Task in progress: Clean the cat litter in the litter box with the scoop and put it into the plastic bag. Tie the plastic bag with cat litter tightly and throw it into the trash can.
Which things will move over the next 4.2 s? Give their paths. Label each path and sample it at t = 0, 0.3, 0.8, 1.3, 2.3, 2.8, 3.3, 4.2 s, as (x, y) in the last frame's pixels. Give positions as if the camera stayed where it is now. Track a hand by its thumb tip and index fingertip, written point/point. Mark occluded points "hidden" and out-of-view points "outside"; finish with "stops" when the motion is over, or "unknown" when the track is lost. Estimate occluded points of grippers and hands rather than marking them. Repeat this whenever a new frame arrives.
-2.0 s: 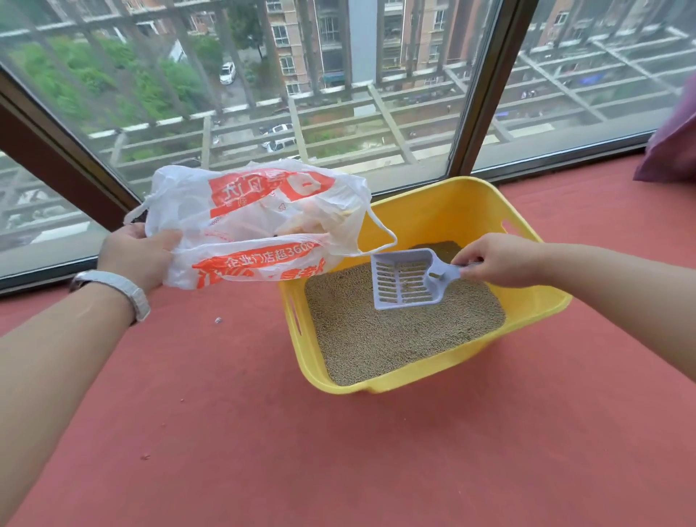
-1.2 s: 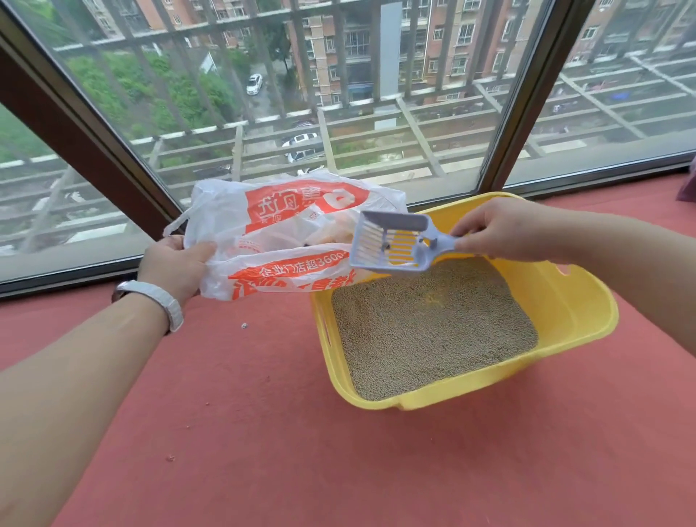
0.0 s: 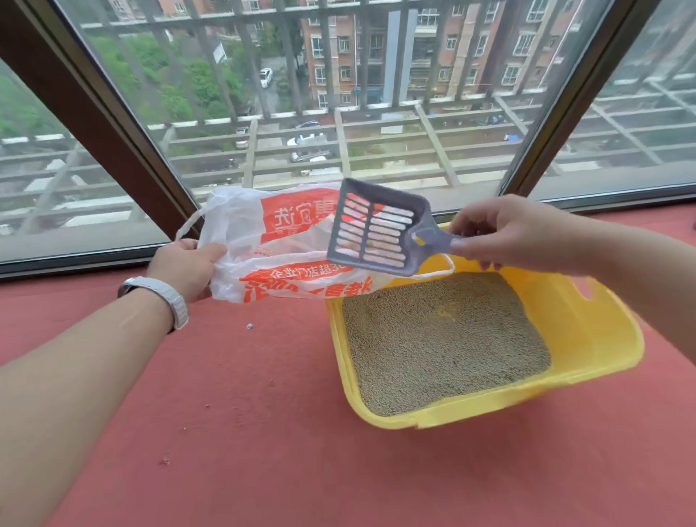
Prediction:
white plastic bag with orange print: (291, 241) (308, 242) (311, 246) (314, 244) (319, 250) (317, 239) outside hidden
lavender slotted litter scoop: (394, 230) (487, 320) (495, 339) (454, 354) (470, 363) stops
left hand: (227, 247)/(220, 249) (227, 248)/(220, 254) (234, 253)/(229, 262) (236, 252)/(234, 254) (190, 221)/(189, 233) (208, 190)/(211, 195) outside unknown
right hand: (448, 246)/(450, 252) (535, 320)/(532, 322) (539, 345)/(531, 352) (484, 379)/(474, 381) (435, 256)/(452, 240) (433, 203)/(433, 213) outside unknown

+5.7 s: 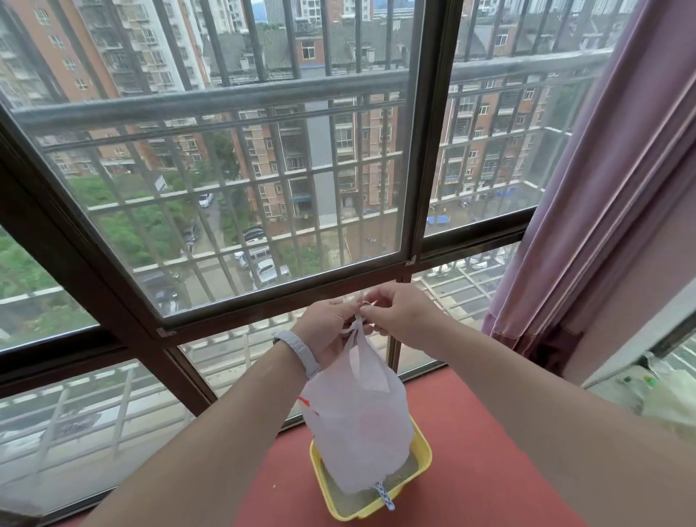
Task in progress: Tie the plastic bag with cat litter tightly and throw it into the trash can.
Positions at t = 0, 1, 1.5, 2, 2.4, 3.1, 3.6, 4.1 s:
white plastic bag with orange print: (359, 413) (350, 388) (339, 382) (335, 389) (336, 392) (313, 405) (336, 381) (342, 333)
left hand: (363, 300)/(369, 313) (351, 289)/(353, 308) (346, 291)/(344, 281) (337, 288)/(340, 303) (331, 282)/(335, 294) (309, 291)/(318, 303) (297, 284)/(302, 284) (276, 263)/(288, 262)
right hand: (361, 309)/(361, 307) (360, 288)/(352, 289) (359, 305)/(352, 316) (356, 313)/(345, 299) (332, 303)/(335, 297) (333, 294)/(332, 298) (353, 277)/(357, 274) (388, 242)/(391, 246)

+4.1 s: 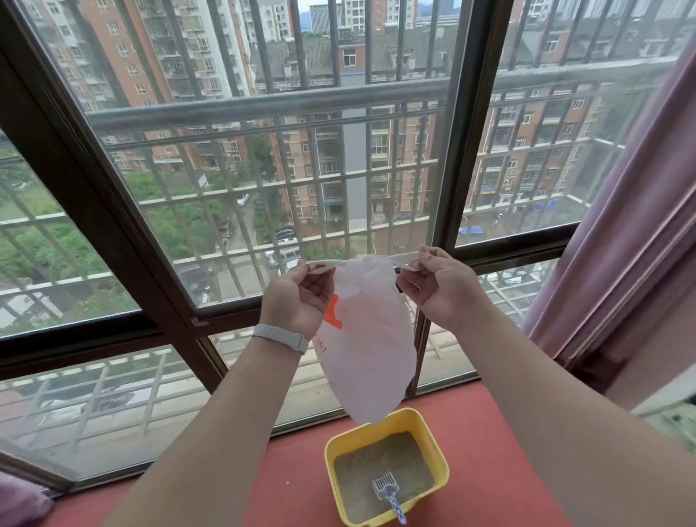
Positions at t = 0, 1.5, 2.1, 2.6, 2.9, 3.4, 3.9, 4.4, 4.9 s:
white plastic bag with orange print: (365, 337) (351, 364) (318, 378) (239, 401) (218, 411) (212, 429) (176, 472) outside hidden
left hand: (307, 264)/(317, 263) (342, 284)/(346, 293) (330, 292)/(331, 299) (268, 304)/(268, 305) (184, 297)/(185, 299) (116, 328)/(123, 330) outside/(9, 439) unknown
right hand: (418, 250)/(421, 254) (373, 294)/(373, 298) (326, 310)/(336, 300) (247, 384)/(245, 351) (243, 375)/(250, 376) (220, 399)/(216, 370) (176, 435)/(173, 424) outside unknown

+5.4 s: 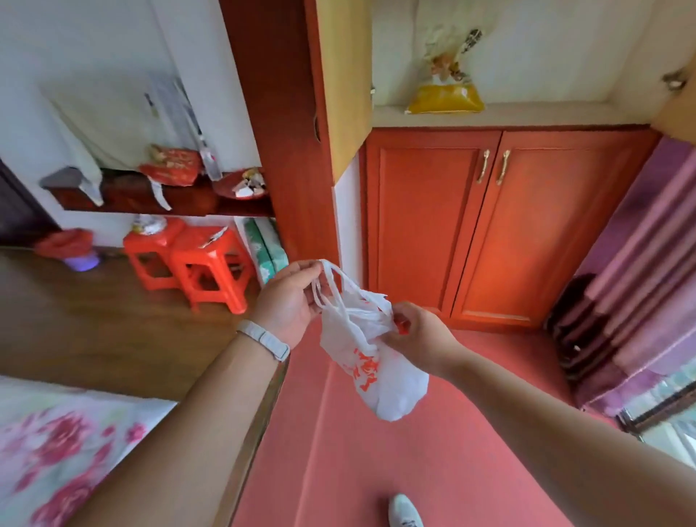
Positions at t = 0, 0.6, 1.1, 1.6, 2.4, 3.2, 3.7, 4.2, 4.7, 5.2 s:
white plastic bag with orange print: (370, 354) (272, 319) (225, 307) (176, 270) (115, 228) (44, 228) (11, 225) outside (10, 214) (8, 213)
left hand: (319, 268)/(325, 267) (207, 221)/(216, 219) (122, 206)/(126, 204) (60, 177)/(65, 176) (17, 144)/(24, 142) outside outside outside outside outside
right hand: (380, 337)/(388, 330) (277, 260)/(275, 253) (180, 245)/(184, 238) (127, 206)/(127, 201) (82, 158)/(81, 158) outside outside outside outside outside

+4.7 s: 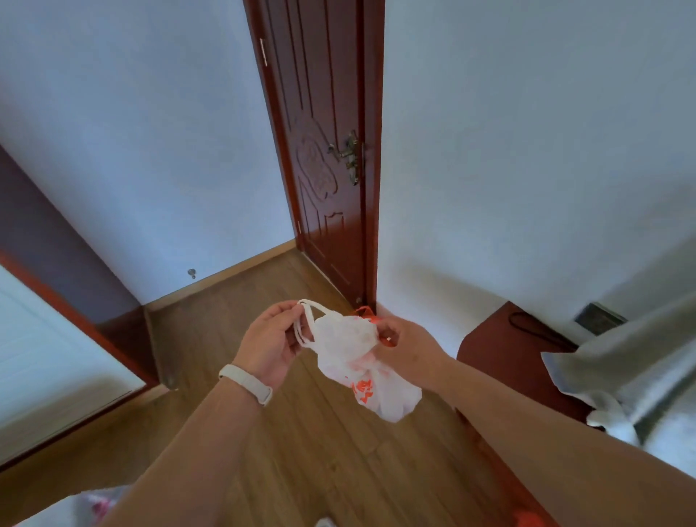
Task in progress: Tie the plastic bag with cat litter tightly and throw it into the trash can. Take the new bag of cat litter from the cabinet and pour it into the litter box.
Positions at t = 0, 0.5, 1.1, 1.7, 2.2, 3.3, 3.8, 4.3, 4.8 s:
white plastic bag with orange print: (362, 364) (352, 323) (369, 310) (375, 315) (379, 340) (379, 340) hidden hidden hidden
left hand: (298, 309)/(310, 308) (288, 247)/(298, 251) (345, 229)/(348, 232) (364, 239)/(366, 241) (367, 256)/(370, 259) (387, 245)/(403, 244) (398, 423)/(438, 436) outside unknown
right hand: (367, 342)/(364, 333) (343, 275)/(344, 271) (378, 257)/(377, 250) (388, 256)/(392, 252) (389, 265)/(395, 268) (390, 259)/(412, 267) outside unknown

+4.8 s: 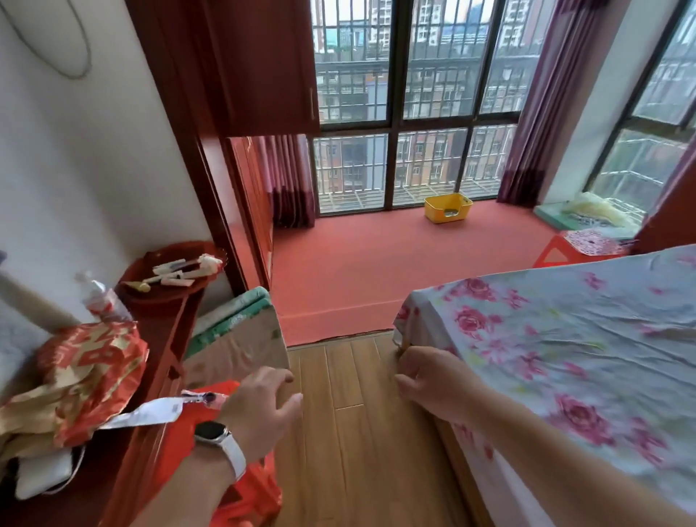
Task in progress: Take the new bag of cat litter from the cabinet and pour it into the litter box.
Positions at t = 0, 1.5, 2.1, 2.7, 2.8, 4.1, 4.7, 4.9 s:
left hand: (300, 394)/(295, 382) (376, 183)/(373, 182) (353, 152)/(351, 150) (364, 123)/(359, 130) (363, 120)/(358, 127) (324, 110)/(318, 114) (288, 106)/(284, 106) (281, 106)/(279, 106)
right hand: (393, 376)/(402, 376) (416, 180)/(421, 180) (381, 148)/(384, 148) (380, 123)/(381, 125) (378, 120)/(379, 122) (336, 105)/(337, 107) (295, 100)/(294, 100) (288, 102)/(287, 103)

